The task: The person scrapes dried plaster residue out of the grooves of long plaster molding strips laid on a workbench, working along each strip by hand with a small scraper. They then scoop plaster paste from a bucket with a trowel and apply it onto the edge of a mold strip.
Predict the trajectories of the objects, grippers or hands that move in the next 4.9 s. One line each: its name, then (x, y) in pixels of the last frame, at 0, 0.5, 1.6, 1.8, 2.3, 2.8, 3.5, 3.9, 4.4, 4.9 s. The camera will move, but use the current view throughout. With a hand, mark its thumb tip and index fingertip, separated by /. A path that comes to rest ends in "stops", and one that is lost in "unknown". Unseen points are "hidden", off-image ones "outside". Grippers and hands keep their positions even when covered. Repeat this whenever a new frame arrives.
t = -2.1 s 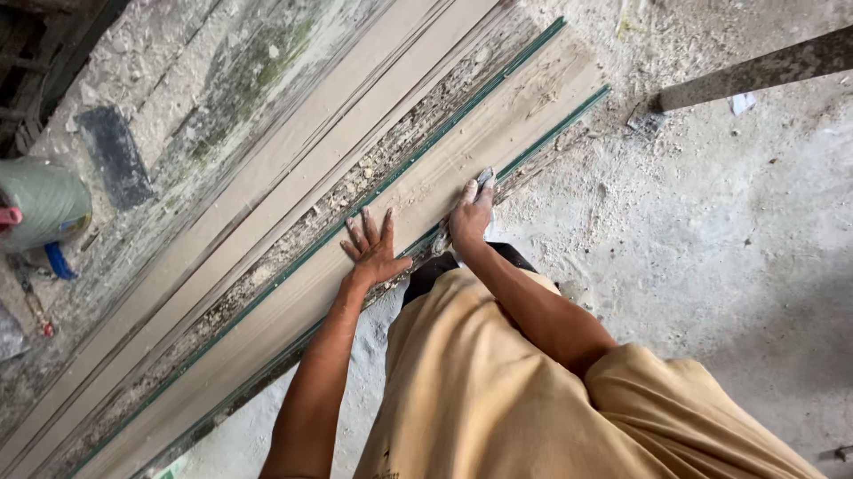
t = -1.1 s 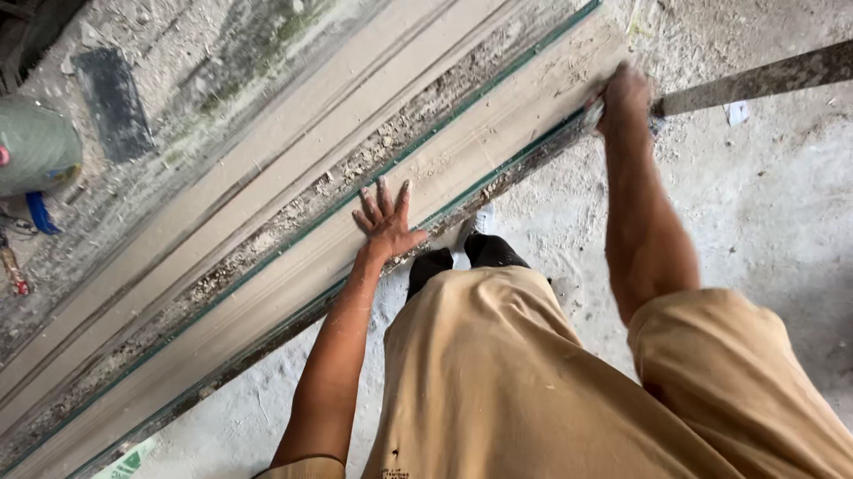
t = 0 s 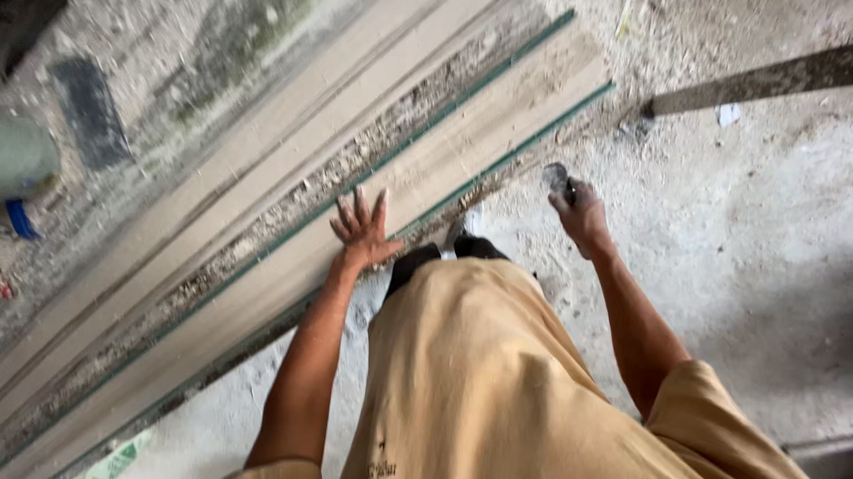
small metal scraper: (560, 184) (548, 173) (628, 96) (600, 111) (484, 183) (368, 285) (517, 165) (421, 221) (411, 222) (331, 283)
left hand: (405, 243)/(383, 182) (408, 241)/(385, 181) (411, 239)/(389, 184) (411, 240)/(390, 185) (400, 211)/(385, 178) (279, 271)/(268, 257) (297, 289)/(251, 281) (286, 288)/(244, 275) (284, 285)/(250, 267) (246, 292)/(255, 267)
right hand: (547, 182)/(554, 182) (545, 185)/(540, 165) (628, 104)/(618, 89) (603, 120)/(588, 103) (474, 200)/(471, 187) (322, 315)/(331, 304) (510, 186)/(497, 162) (421, 237)/(420, 229) (408, 241)/(403, 228) (333, 297)/(334, 284)

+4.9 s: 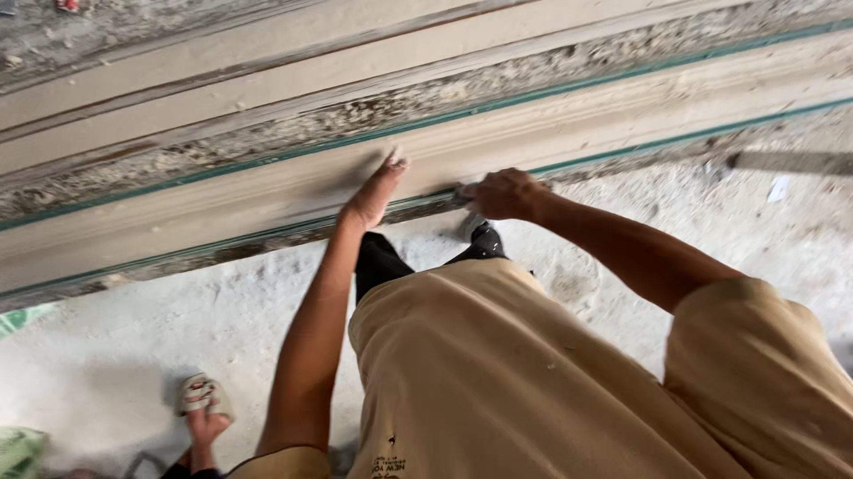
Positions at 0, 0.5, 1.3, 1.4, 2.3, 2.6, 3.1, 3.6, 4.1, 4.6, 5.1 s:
small metal scraper: (469, 193) (350, 227) (348, 230) (279, 246) (416, 218) (312, 240) (395, 216) (411, 207) (199, 256) (123, 288) (306, 232)
left hand: (405, 159)/(396, 140) (307, 201)/(289, 179) (273, 211)/(267, 188) (249, 220)/(247, 201) (186, 244)/(165, 212) (174, 237)/(154, 210) (172, 235)/(147, 207) (163, 226)/(150, 199) (107, 229)/(119, 209) (42, 270)/(33, 255) (49, 270)/(36, 254)
right hand: (470, 208)/(465, 196) (351, 241)/(346, 232) (349, 238)/(345, 233) (291, 255)/(288, 253) (397, 239)/(397, 212) (307, 254)/(310, 242) (389, 230)/(378, 213) (407, 223)/(411, 204) (199, 273)/(205, 257) (121, 291)/(118, 282) (298, 246)/(298, 223)

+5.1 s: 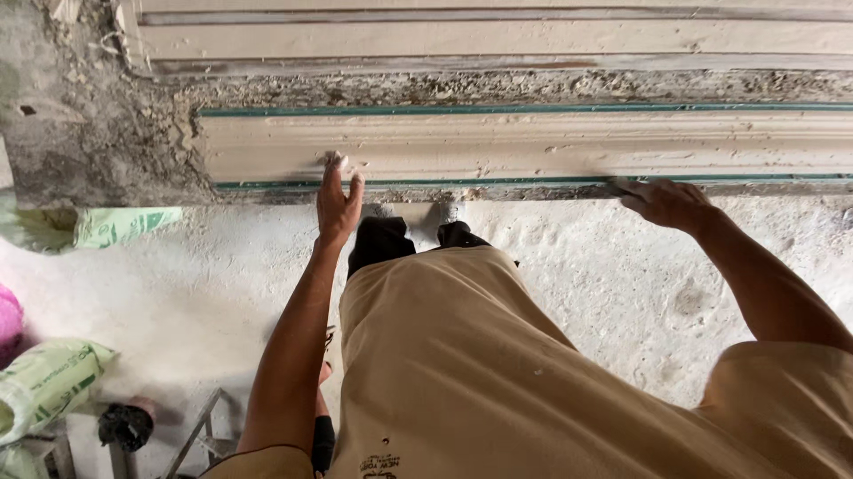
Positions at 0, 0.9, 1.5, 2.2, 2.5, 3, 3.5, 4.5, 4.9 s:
small metal scraper: (626, 189) (261, 213) (566, 193) (229, 200) (377, 214) (488, 195) (434, 196) (361, 200) (329, 198)
left hand: (358, 171)/(343, 151) (195, 181)/(188, 172) (244, 169)/(223, 162) (187, 173)/(191, 170) (225, 182)/(213, 170) (263, 183)/(231, 173) (295, 183)/(252, 173) (236, 197)/(213, 178) (232, 196)/(209, 177)
right hand: (616, 201)/(607, 179) (259, 210)/(262, 192) (552, 202)/(546, 178) (238, 207)/(235, 196) (379, 213)/(377, 196) (494, 196)/(488, 190) (440, 199)/(422, 183) (365, 207)/(360, 192) (328, 197)/(332, 190)

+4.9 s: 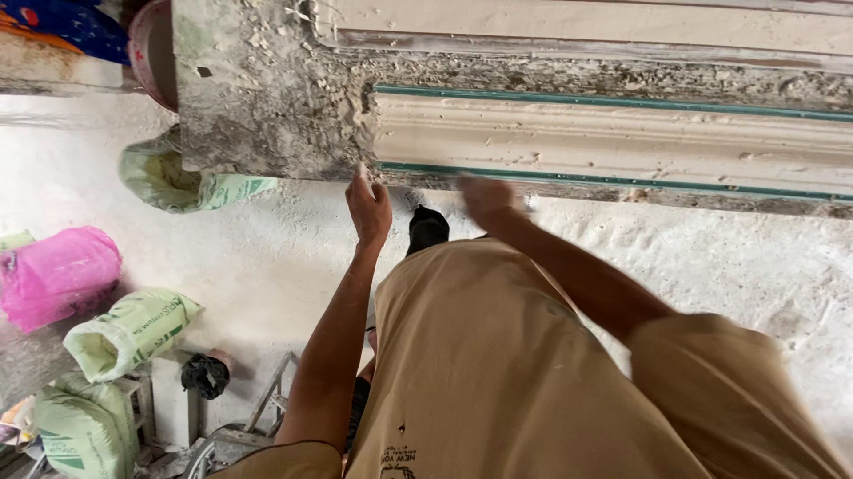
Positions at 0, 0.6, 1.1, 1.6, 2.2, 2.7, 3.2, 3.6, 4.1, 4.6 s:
small metal scraper: (464, 185) (546, 193) (472, 188) (448, 182) (382, 170) (558, 195) (374, 190) (509, 129) (514, 116) (514, 111)
left hand: (376, 176)/(356, 154) (374, 179)/(361, 154) (371, 175)/(360, 154) (377, 177)/(364, 156) (386, 194)/(381, 174) (370, 194)/(359, 171) (327, 155)/(327, 163) (430, 157)/(411, 116) (413, 147)/(388, 113) (421, 145)/(408, 111)
right hand: (465, 185)/(466, 177) (542, 202)/(543, 185) (474, 186)/(456, 171) (459, 192)/(455, 177) (389, 185)/(379, 164) (543, 205)/(542, 189) (376, 204)/(368, 179) (507, 141)/(509, 123) (504, 125)/(499, 116) (509, 112)/(504, 107)

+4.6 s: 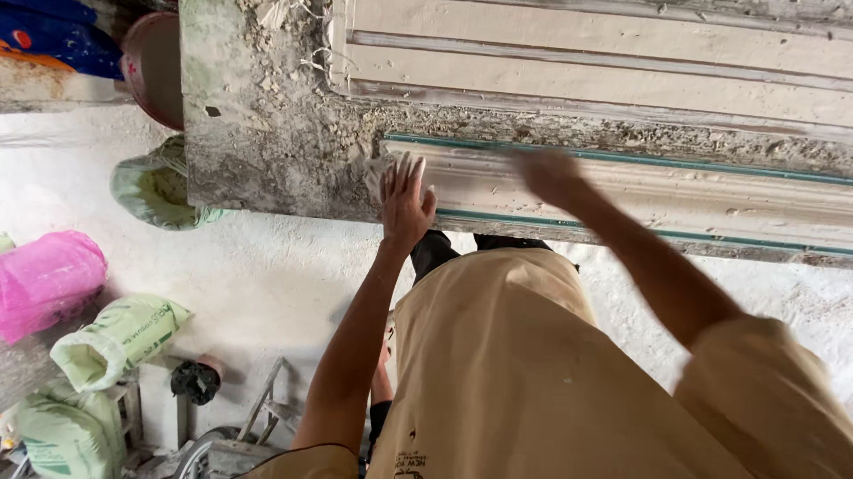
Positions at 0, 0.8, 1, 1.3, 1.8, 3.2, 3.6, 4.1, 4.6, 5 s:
small metal scraper: (517, 157) (387, 139) (481, 138) (538, 159) (608, 196) (428, 234) (422, 229) (416, 239) (401, 226) (403, 213)
left hand: (426, 186)/(416, 154) (388, 199)/(382, 205) (372, 213)/(369, 217) (397, 203)/(392, 194) (434, 207)/(417, 163) (397, 170)/(409, 126) (405, 161)/(415, 119) (376, 173)/(382, 152) (383, 179)/(379, 169) (390, 182)/(382, 175)
right hand: (513, 159)/(507, 151) (395, 151)/(387, 130) (486, 156)/(480, 127) (544, 179)/(543, 164) (661, 176)/(638, 174) (422, 247)/(437, 227) (412, 228)/(433, 214) (410, 245)/(419, 236) (392, 216)/(400, 222) (395, 209)/(402, 208)

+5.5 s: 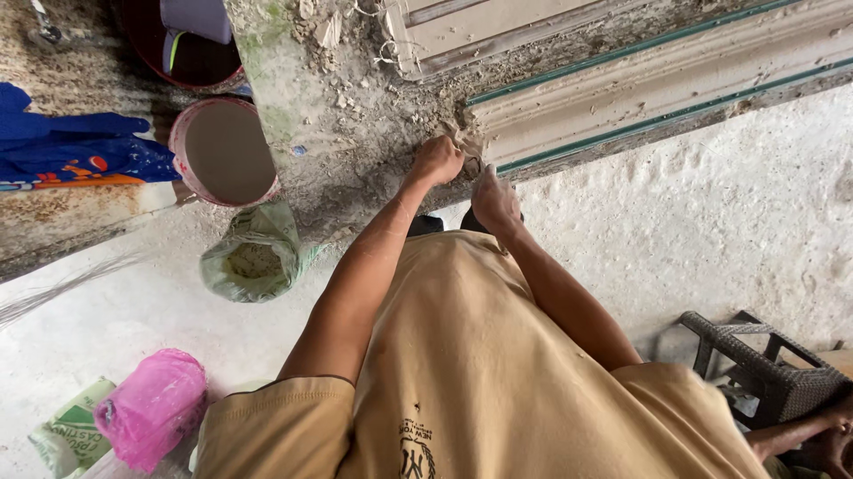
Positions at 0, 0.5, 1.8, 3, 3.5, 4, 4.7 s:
small metal scraper: (489, 173) (485, 178) hidden (499, 181) (486, 212) (489, 191) (466, 212)
left hand: (469, 146)/(456, 160) (472, 141)/(465, 148) (501, 128)/(491, 124) (466, 132)/(464, 128) (459, 134)/(461, 103) (465, 128)/(463, 118) (461, 179)/(460, 122)
right hand: (474, 169)/(481, 171) (474, 181)/(487, 165) (456, 155)/(468, 156) (455, 147)/(467, 145) (457, 145)/(468, 148) (454, 126)/(457, 141) (468, 226)/(463, 207)

